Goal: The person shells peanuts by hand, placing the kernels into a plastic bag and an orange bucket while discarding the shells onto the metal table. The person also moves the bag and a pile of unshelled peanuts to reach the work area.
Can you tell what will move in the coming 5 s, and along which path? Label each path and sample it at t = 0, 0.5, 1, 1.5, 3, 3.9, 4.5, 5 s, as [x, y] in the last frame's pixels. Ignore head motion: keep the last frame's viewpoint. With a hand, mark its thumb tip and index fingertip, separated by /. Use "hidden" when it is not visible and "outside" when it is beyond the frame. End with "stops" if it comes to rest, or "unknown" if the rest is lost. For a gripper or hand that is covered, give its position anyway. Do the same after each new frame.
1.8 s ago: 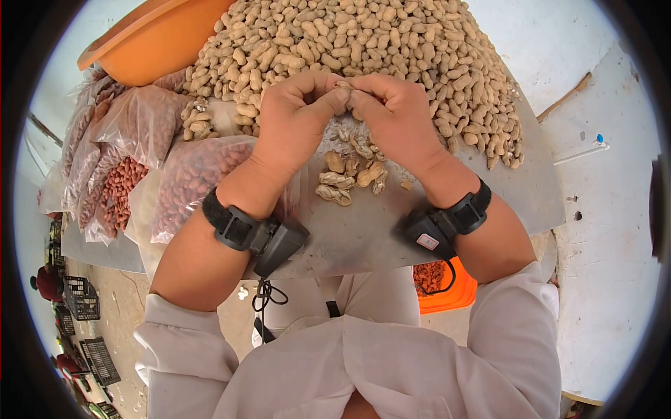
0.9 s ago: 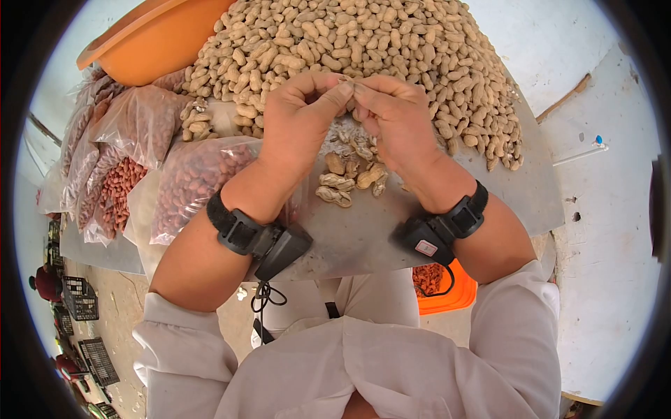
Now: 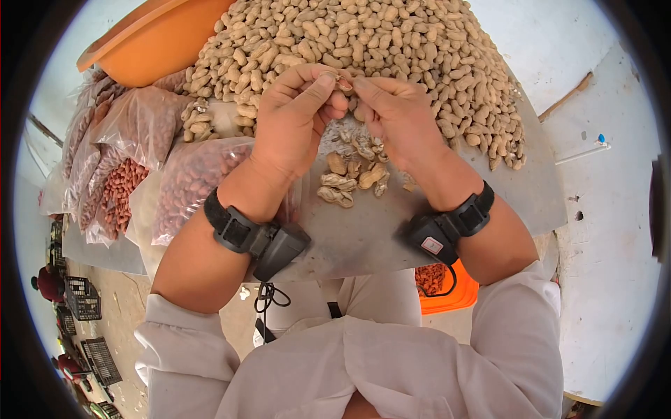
handful of red peanut kernels: hidden hidden hidden hidden [399, 95] hidden hidden [383, 93]
peanut pod: [344, 84] [349, 91] [358, 105] [349, 92] hidden hidden hidden hidden
peanut pod: hidden hidden hidden hidden hidden [348, 97] [345, 83] [345, 88]
left hand: [325, 76]/[338, 72] [338, 87]/[351, 92] [342, 91]/[353, 97] [328, 78]/[344, 81] [335, 122]/[332, 109] [349, 108]/[345, 91] [344, 85]/[348, 79] [344, 87]/[349, 86]
right hand: [360, 88]/[346, 90] [357, 93]/[346, 84] [362, 101]/[346, 84] [366, 108]/[367, 107] [394, 62]/[380, 70] [360, 88]/[353, 87] [358, 91]/[351, 82] [353, 96]/[348, 96]

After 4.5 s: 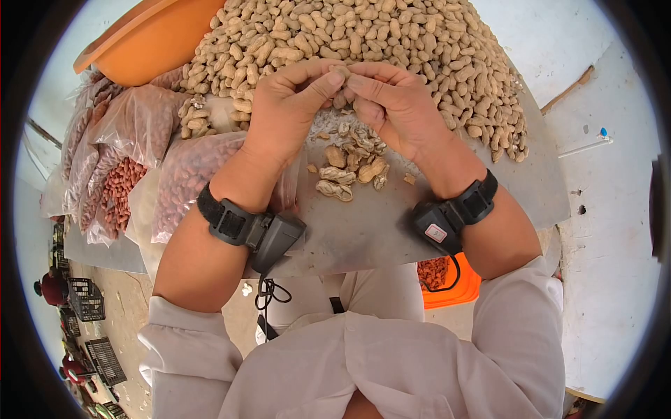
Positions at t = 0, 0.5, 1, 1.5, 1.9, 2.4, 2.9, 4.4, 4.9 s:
handful of red peanut kernels: hidden [381, 83] [385, 81] [372, 96] [374, 96] [373, 94] [398, 79] [389, 87] [391, 82]
peanut pod: [342, 73] [342, 78] [343, 73] [352, 66] [360, 75] [340, 66] hidden hidden hidden
peanut pod: hidden hidden hidden hidden hidden hidden hidden [337, 96] [352, 70]
left hand: [341, 76]/[345, 69] [341, 77]/[346, 76] [341, 73]/[350, 78] [345, 79]/[347, 64] [346, 89]/[357, 66] [334, 78]/[340, 57] [355, 104]/[348, 98] [334, 96]/[329, 90] [347, 79]/[344, 70]
right hand: [355, 81]/[348, 73] [350, 87]/[345, 87] [353, 80]/[348, 86] [371, 64]/[356, 76] [376, 65]/[361, 80] [371, 67]/[353, 74] [397, 55]/[384, 52] [382, 61]/[374, 59] [363, 72]/[355, 70]

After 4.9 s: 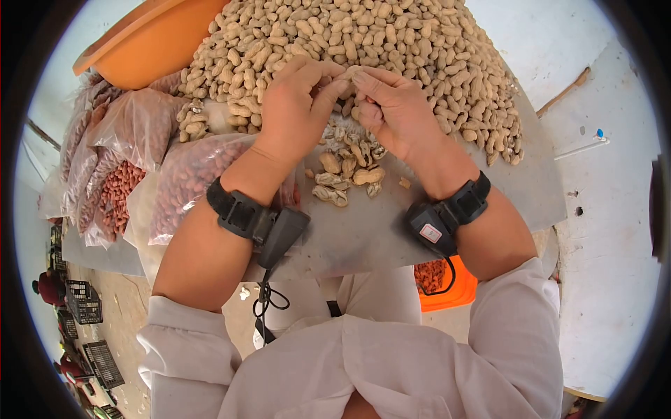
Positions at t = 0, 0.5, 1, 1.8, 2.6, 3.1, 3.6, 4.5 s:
clear plastic bag of peanut kernels: [204, 181] [204, 181] [204, 181] [204, 181] [204, 181] [204, 181] [204, 181] [222, 198]
handful of red peanut kernels: [386, 87] [387, 82] [390, 80] [377, 95] [386, 90] [403, 86] [389, 93] hidden
peanut pod: [348, 75] [347, 89] [349, 84] [350, 66] [357, 80] [367, 144] hidden hidden
left hand: [343, 84]/[340, 75] [349, 95]/[349, 84] [353, 91]/[355, 87] [342, 74]/[344, 61] [336, 87]/[347, 74] [357, 152]/[363, 141] [302, 151]/[296, 127] [241, 128]/[254, 107]
right hand: [359, 78]/[351, 75] [354, 82]/[351, 83] [357, 75]/[355, 81] [373, 67]/[356, 60] [382, 59]/[359, 64] [389, 60]/[375, 57] [373, 63]/[362, 68] [222, 162]/[221, 159]

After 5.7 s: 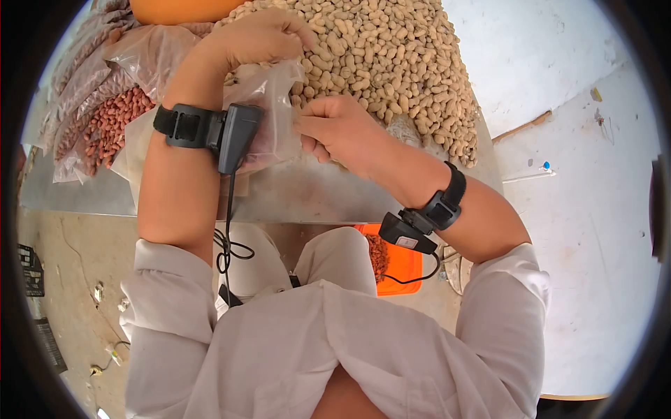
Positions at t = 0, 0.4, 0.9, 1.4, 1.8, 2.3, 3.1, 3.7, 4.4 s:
clear plastic bag of peanut kernels: [246, 120] [215, 125] stops
peanut pod: hidden hidden hidden [397, 73] [373, 63] [369, 72] [369, 74] [382, 87] [383, 88]
left hand: [294, 50]/[310, 44] [372, 72]/[379, 71] [375, 99]/[377, 100] [378, 88]/[379, 72] [374, 68]/[376, 63] [370, 75]/[373, 75] [363, 66]/[368, 76] [377, 77]/[378, 92] [383, 81]/[385, 95]
right hand: [295, 126]/[301, 139] [339, 149]/[339, 152] [401, 114]/[393, 106] [405, 71]/[405, 68] [384, 66]/[373, 66] [372, 81]/[364, 79] [386, 78]/[379, 63] [390, 87]/[375, 79] [392, 72]/[377, 81]

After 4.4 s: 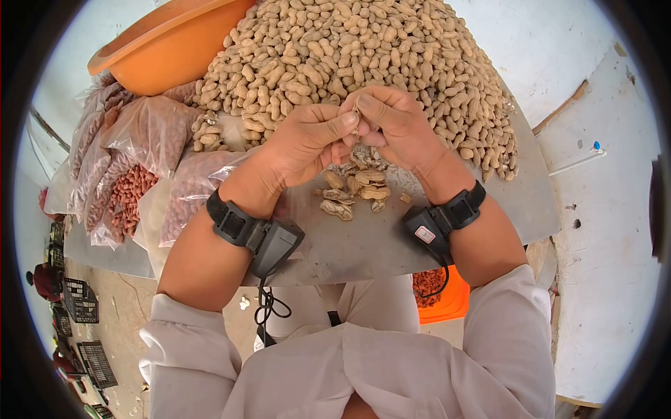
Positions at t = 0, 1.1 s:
peanut pod: [355, 122] [344, 108]
left hand: [353, 112]/[362, 128] [332, 91]/[347, 114]
right hand: [360, 96]/[347, 114] [344, 110]/[342, 110]

